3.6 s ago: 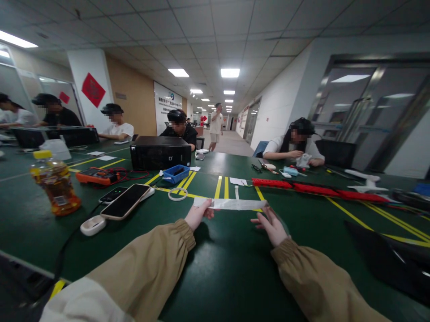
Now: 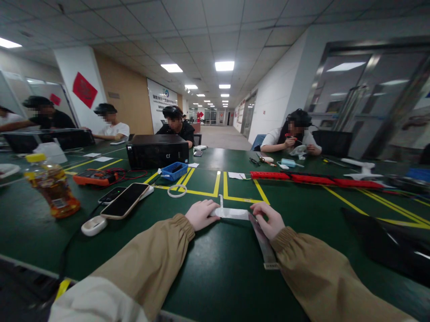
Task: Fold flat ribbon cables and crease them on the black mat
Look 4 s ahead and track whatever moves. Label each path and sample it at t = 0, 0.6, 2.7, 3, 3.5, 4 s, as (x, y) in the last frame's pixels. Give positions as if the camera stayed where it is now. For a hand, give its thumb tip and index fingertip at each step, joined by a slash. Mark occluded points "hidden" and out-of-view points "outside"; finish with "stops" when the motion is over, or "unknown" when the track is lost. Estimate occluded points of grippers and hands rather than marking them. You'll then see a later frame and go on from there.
white flat ribbon cable: (245, 215) (245, 219) (249, 227) (249, 227) (253, 225) (258, 228)
black mat: (390, 244) (390, 244) (382, 226) (379, 215) (327, 189) (246, 193)
left hand: (219, 218)/(220, 209) (219, 220)/(220, 211) (222, 224)/(225, 215) (222, 224)/(225, 214) (224, 222)/(227, 211) (226, 222)/(231, 208)
right hand: (257, 213)/(253, 215) (258, 215)/(255, 221) (343, 221)/(372, 223) (345, 213)/(378, 218) (294, 198)/(313, 188) (238, 209)/(238, 198)

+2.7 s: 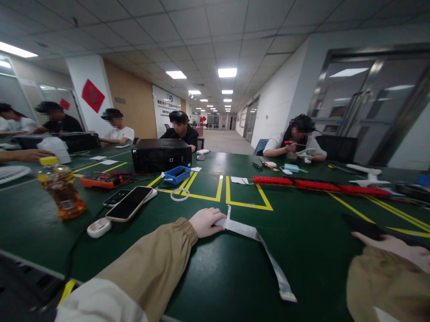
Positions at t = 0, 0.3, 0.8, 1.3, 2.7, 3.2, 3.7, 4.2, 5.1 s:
white flat ribbon cable: (252, 233) (252, 232) (256, 231) (261, 234) (248, 227) (255, 238) (249, 231) (245, 225) (244, 227)
black mat: (390, 235) (386, 223) (331, 195) (249, 198) (235, 209) stops
left hand: (225, 229)/(227, 219) (225, 229)/(228, 219) (227, 227)/(230, 215) (229, 227)/(234, 212) (221, 221)/(224, 213) (222, 221)/(225, 214) (222, 221)/(225, 214) (223, 220)/(226, 214) (227, 224)/(226, 220)
right hand: (349, 228)/(380, 232) (350, 220)/(385, 226) (297, 204)/(316, 194) (241, 214)/(240, 203) (246, 209)/(243, 210) (231, 217)/(226, 208) (228, 207)/(224, 204) (232, 203)/(227, 202) (237, 205)/(233, 205)

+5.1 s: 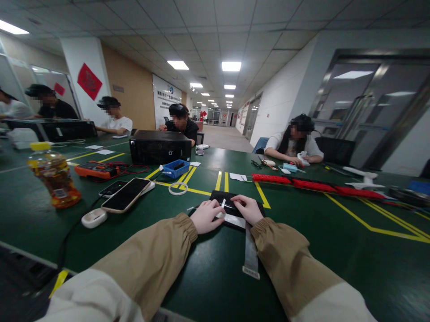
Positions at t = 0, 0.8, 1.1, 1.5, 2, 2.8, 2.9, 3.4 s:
left hand: (225, 219)/(224, 215) (223, 219)/(223, 218) (223, 219)/(223, 219) (223, 219)/(224, 220) (223, 217)/(222, 221) (223, 220)/(223, 223) (223, 221)/(223, 223) (224, 225)/(226, 227)
right hand: (235, 201)/(231, 201) (232, 203)/(227, 202) (228, 208)/(222, 204) (227, 208)/(223, 201) (227, 207)/(224, 200) (236, 200)/(238, 200) (236, 200)/(237, 198) (242, 195)/(243, 193)

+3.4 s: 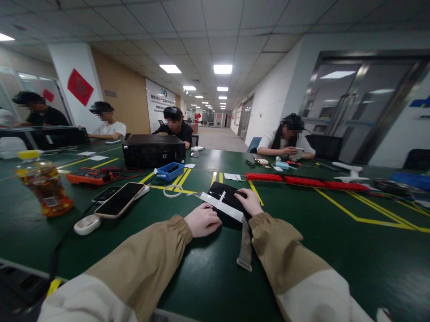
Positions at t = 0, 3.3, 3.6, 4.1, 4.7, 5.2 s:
white flat ribbon cable: (239, 216) (353, 232) stops
black mat: (229, 201) (353, 236) stops
right hand: (236, 194)/(236, 192) (268, 203)/(266, 199) (242, 235)/(232, 235) (239, 239)/(229, 232) (229, 245)/(221, 231) (232, 241)/(224, 225)

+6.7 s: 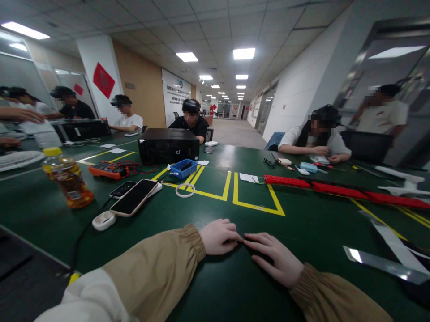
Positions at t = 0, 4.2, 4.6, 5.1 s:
white flat ribbon cable: (415, 271) hidden (268, 242) (271, 230)
left hand: (236, 246)/(242, 243) (235, 241)/(241, 235) (234, 226)/(233, 226) (226, 210)/(226, 205)

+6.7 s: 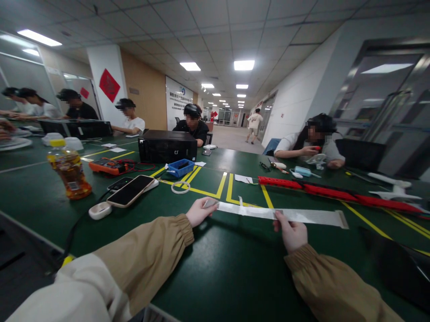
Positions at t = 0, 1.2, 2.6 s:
left hand: (221, 207)/(219, 204) (208, 193)/(220, 208) (223, 211)/(220, 205)

